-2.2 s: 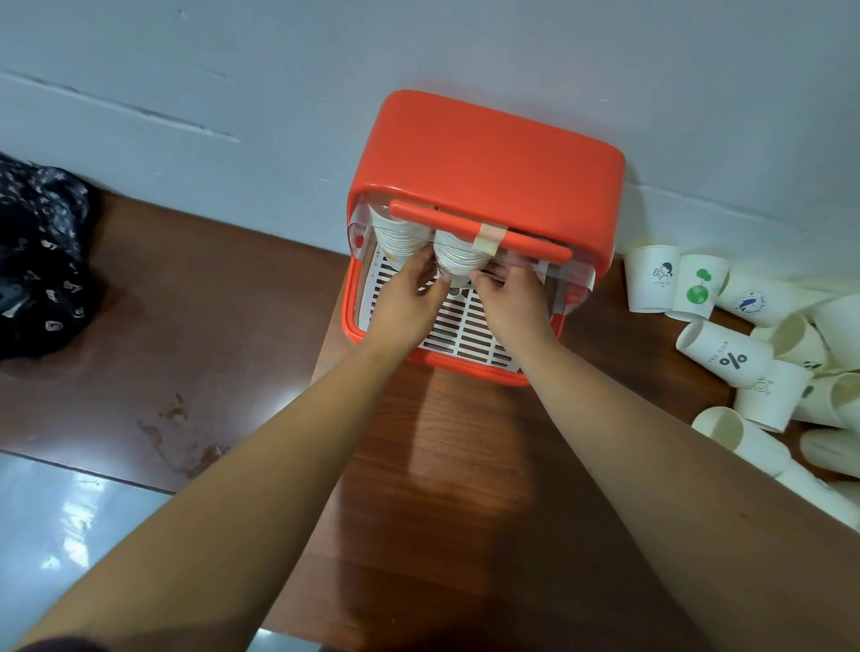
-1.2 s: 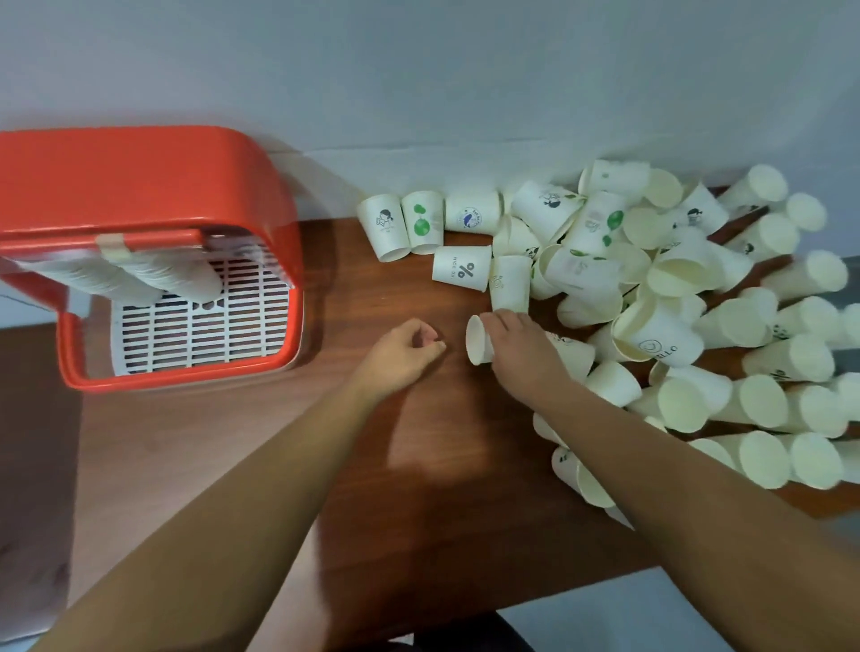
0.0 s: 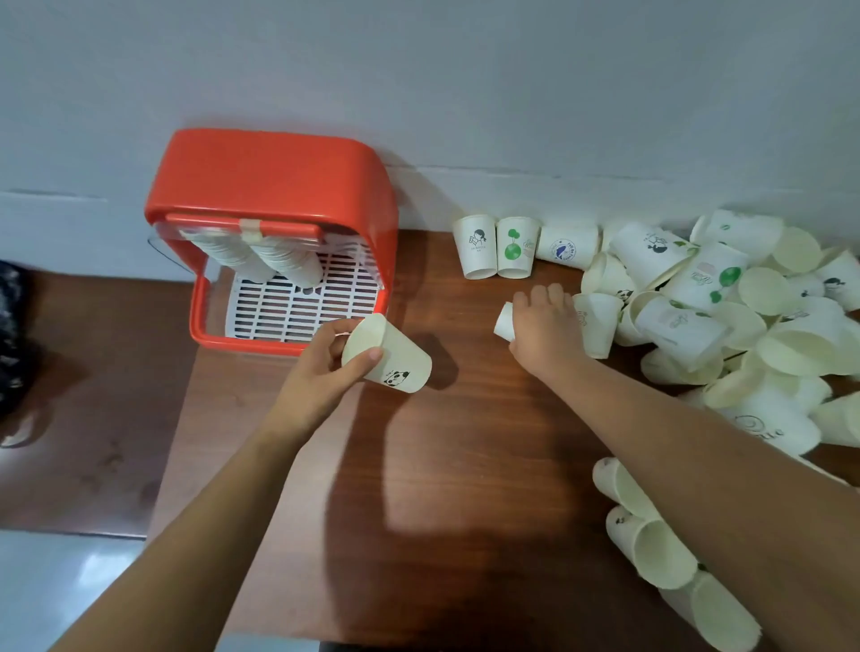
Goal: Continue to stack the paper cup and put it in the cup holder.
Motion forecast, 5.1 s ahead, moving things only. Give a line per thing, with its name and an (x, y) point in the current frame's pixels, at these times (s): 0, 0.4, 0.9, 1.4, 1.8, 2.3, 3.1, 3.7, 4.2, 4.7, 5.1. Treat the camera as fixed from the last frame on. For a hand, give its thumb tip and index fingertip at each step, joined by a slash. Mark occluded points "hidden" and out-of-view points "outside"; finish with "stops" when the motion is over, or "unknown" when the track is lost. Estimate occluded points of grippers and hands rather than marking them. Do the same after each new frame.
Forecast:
white paper cup with black print: (387, 354) (268, 309) (328, 313) (306, 315) hidden hidden hidden hidden hidden hidden hidden
white paper cup with percent sign: (513, 321) (422, 352) (404, 374) (334, 354) (307, 298) (322, 316) (331, 318) stops
white paper cup: hidden hidden (639, 479) (639, 479) (639, 479) (639, 479) (639, 479) (639, 479) (635, 482) (484, 424) (278, 332)
white paper cup: hidden hidden hidden hidden hidden (671, 542) (671, 542) (669, 557) (630, 529) (603, 467) (429, 380)
left hand: (380, 350)/(366, 330) (257, 313)/(247, 283) (337, 339)/(323, 291) (304, 375)/(320, 303) (285, 330)/(291, 280) (300, 320)/(312, 291) (347, 393)/(349, 389) (612, 515)/(622, 463) (637, 516)/(651, 466) (495, 457)/(484, 392) (295, 361)/(256, 306)
right hand: (518, 342)/(526, 306) (409, 363)/(426, 324) (387, 377)/(426, 344) (316, 346)/(341, 310) (272, 307)/(315, 259) (321, 337)/(325, 288) (499, 435)/(533, 393) (683, 605)/(721, 531) (654, 585)/(670, 516) (604, 522)/(636, 443) (416, 431)/(444, 371)

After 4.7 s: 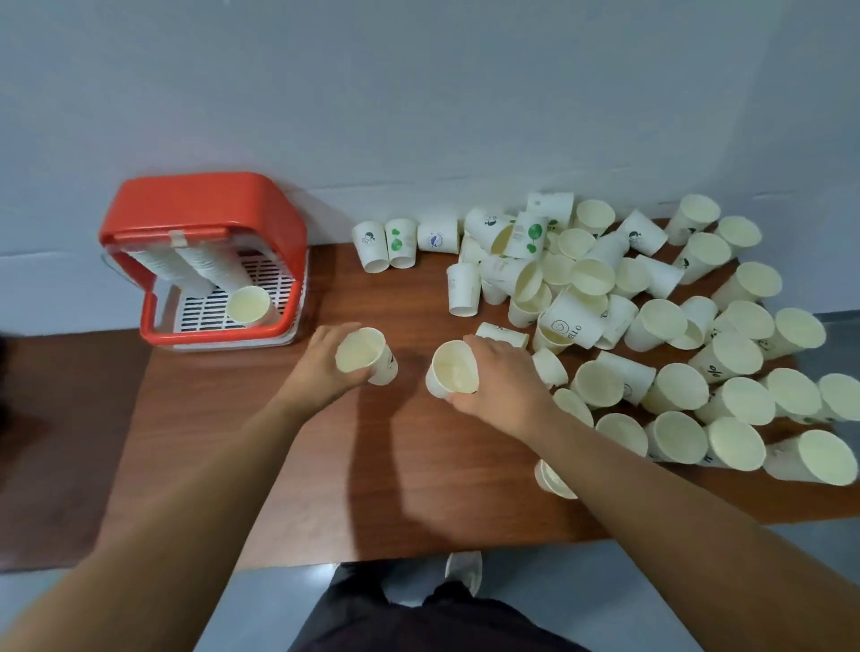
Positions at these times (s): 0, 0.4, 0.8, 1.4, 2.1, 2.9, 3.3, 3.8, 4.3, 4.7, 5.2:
white paper cup: (367, 356) (203, 305) (240, 297) hidden hidden hidden hidden hidden hidden hidden hidden
white paper cup: (453, 370) (314, 321) (290, 297) (239, 288) (253, 305) (253, 305) (253, 305) (253, 305) (253, 305) (253, 305) hidden
white paper cup with percent sign: (571, 407) (571, 407) (571, 407) (571, 407) (571, 407) (571, 407) (566, 420) (552, 419) (383, 352) (198, 300) (247, 302)
white paper cup: (554, 479) (554, 479) (554, 479) (554, 479) (554, 479) (554, 479) (565, 470) (561, 466) (468, 383) (314, 303) (293, 290)
left hand: (372, 373)/(361, 330) (214, 320)/(183, 286) (243, 309)/(225, 275) (214, 301)/(220, 288) (217, 312)/(220, 299) (500, 414)/(500, 397) (576, 431)/(566, 384) (560, 427)/(557, 383) (391, 360)/(379, 325) (214, 318)/(175, 278) (247, 322)/(235, 280)
right hand: (442, 394)/(465, 342) (298, 346)/(318, 307) (265, 315)/(291, 283) (217, 303)/(241, 262) (240, 315)/(261, 285) (568, 463)/(603, 442) (536, 487)/(591, 452) (543, 483)/(574, 458) (455, 398)/(480, 365) (304, 320)/(327, 288) (282, 302)/(316, 261)

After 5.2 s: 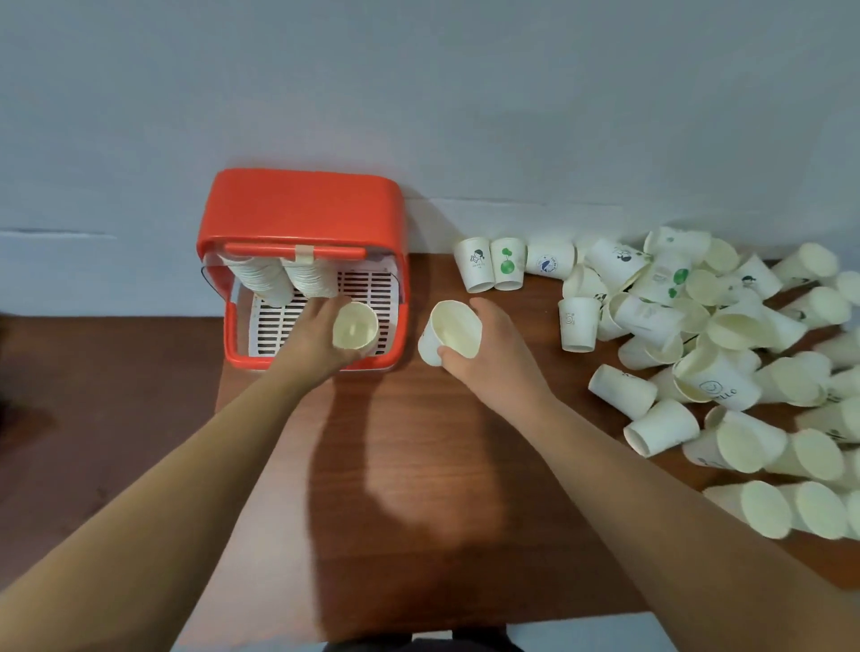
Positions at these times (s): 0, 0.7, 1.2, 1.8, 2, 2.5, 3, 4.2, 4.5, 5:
white paper cup: (450, 333) (348, 319) (354, 328) (374, 337) (374, 337) hidden hidden hidden hidden hidden
white paper cup with dark print: (727, 446) (727, 446) (727, 446) (727, 446) (727, 446) (730, 452) (696, 451) (416, 355) (332, 311) (362, 323)
white paper cup: (752, 508) (752, 508) (752, 508) (752, 508) (752, 508) (751, 504) (749, 504) (580, 389) (470, 340) (409, 313)
left hand: (367, 356)/(348, 302) (314, 320)/(325, 309) (338, 337)/(334, 309) (536, 435)/(532, 424) (646, 451)/(635, 437) (738, 490)/(772, 444) (721, 460)/(755, 442) (439, 389)/(403, 331) (354, 331)/(309, 281) (376, 349)/(354, 293)
right hand: (440, 349)/(472, 298) (344, 336)/(360, 295) (352, 355)/(370, 305) (673, 468)/(693, 431) (776, 510)/(802, 477) (745, 542)/(783, 497) (754, 532)/(778, 497) (583, 410)/(601, 358) (469, 359)/(489, 310) (405, 327)/(424, 284)

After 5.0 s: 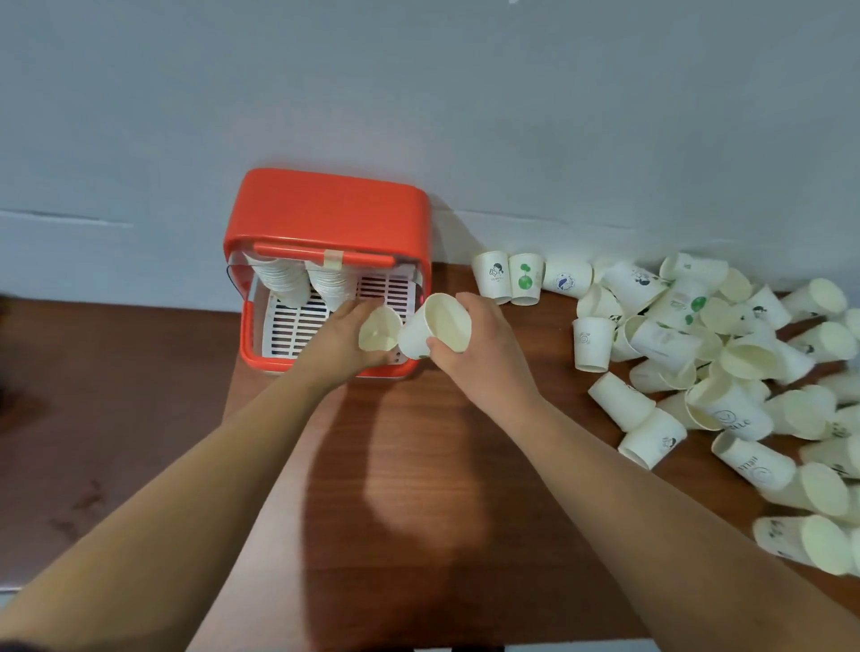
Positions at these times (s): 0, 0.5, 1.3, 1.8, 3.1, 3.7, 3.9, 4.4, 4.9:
white paper cup: (435, 325) (369, 328) (380, 335) (380, 335) (380, 335) (380, 335) hidden hidden hidden
white paper cup with small purple logo: (622, 402) (622, 402) (622, 402) (622, 402) (497, 391) (363, 309) (377, 322) hidden hidden
white paper cup with cartoon figure: (652, 438) (652, 438) (652, 438) (652, 438) (591, 415) (469, 374) (458, 363) (381, 312) (369, 313)
left hand: (396, 359)/(377, 300) (340, 320)/(343, 304) (368, 396)/(363, 382) (591, 438)/(589, 412) (517, 405)/(502, 356) (369, 333)/(354, 281) (379, 350)/(371, 301) (346, 315)/(348, 290) (360, 331)/(360, 289)
right hand: (433, 340)/(453, 298) (363, 349)/(379, 300) (472, 406)/(490, 367) (678, 475)/(699, 465) (595, 409)/(608, 391) (465, 367)/(487, 340) (456, 357)/(478, 330) (379, 336)/(403, 286) (365, 337)/(380, 296)

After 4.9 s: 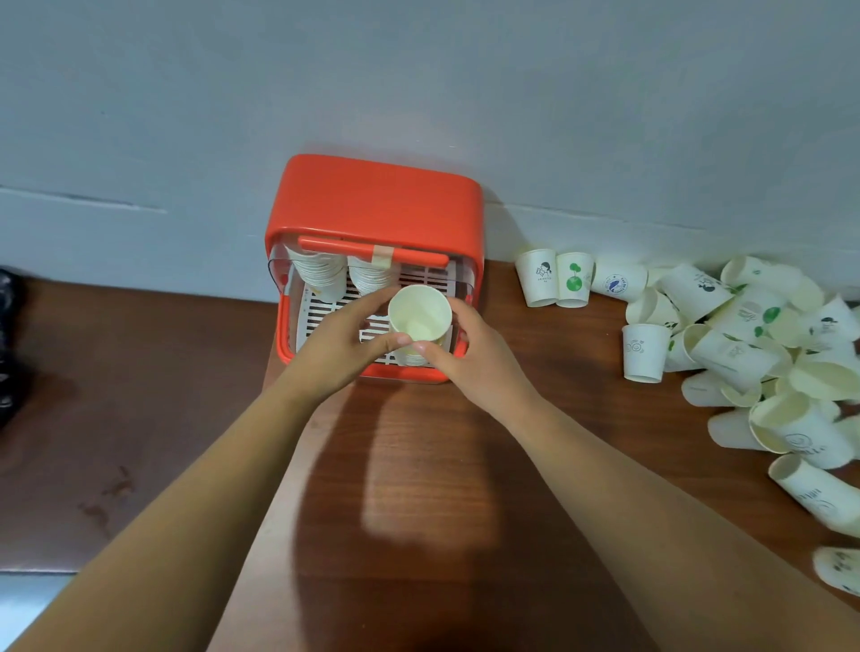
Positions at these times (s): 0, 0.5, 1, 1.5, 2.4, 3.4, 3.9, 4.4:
white paper cup with cartoon face: (536, 277) (536, 277) (536, 277) (536, 277) (549, 332) (417, 329) (407, 332) hidden
white paper cup with faint gray print: (645, 352) (645, 352) (645, 352) (633, 332) (600, 355) (512, 344) (444, 307) (421, 328)
left hand: (410, 335)/(409, 290) (405, 348)/(396, 300) (512, 400)/(516, 393) (536, 272)/(507, 271) (557, 323)/(525, 303) (424, 362)/(401, 295) (380, 336)/(387, 319) (399, 335)/(401, 311)
right hand: (416, 343)/(431, 297) (431, 360)/(447, 316) (629, 384)/(654, 366) (633, 349)/(656, 321) (607, 349)/(622, 334) (507, 347)/(537, 303) (428, 338)/(462, 278) (415, 354)/(437, 300)

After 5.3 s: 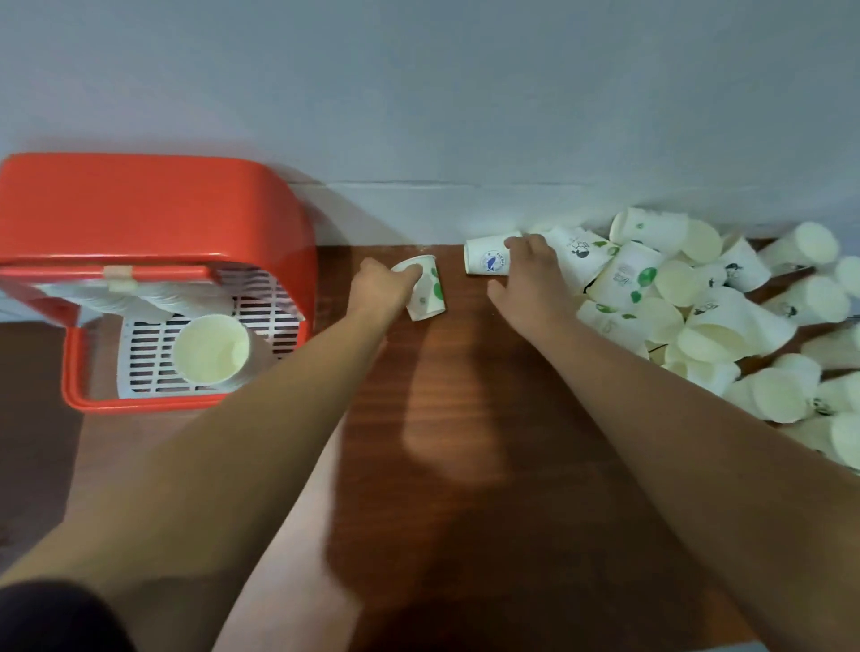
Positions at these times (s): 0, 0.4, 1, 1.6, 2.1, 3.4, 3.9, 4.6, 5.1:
white paper cup with green circles: (423, 286) (408, 304) (335, 326) (214, 322) (246, 339) hidden hidden hidden hidden
white paper cup with blue round logo: (490, 255) (472, 263) (407, 307) (345, 340) (283, 324) (259, 309) hidden hidden hidden
stack of nested white paper cups: hidden hidden hidden hidden hidden (240, 330) (250, 290) stops
left hand: (416, 264)/(390, 279) (427, 277)/(389, 278) (352, 356)/(296, 296) (189, 357)/(120, 306) (220, 388)/(174, 312) (208, 347)/(209, 315) (220, 327)/(221, 291) (239, 405)/(250, 403) (561, 418)/(549, 392)
right hand: (498, 281)/(511, 249) (502, 268)/(492, 246) (395, 331)/(414, 290) (320, 374)/(354, 305) (244, 365)/(276, 292) (232, 355)/(252, 316) (254, 316)/(282, 276) (408, 414)/(436, 373) (709, 511)/(756, 486)

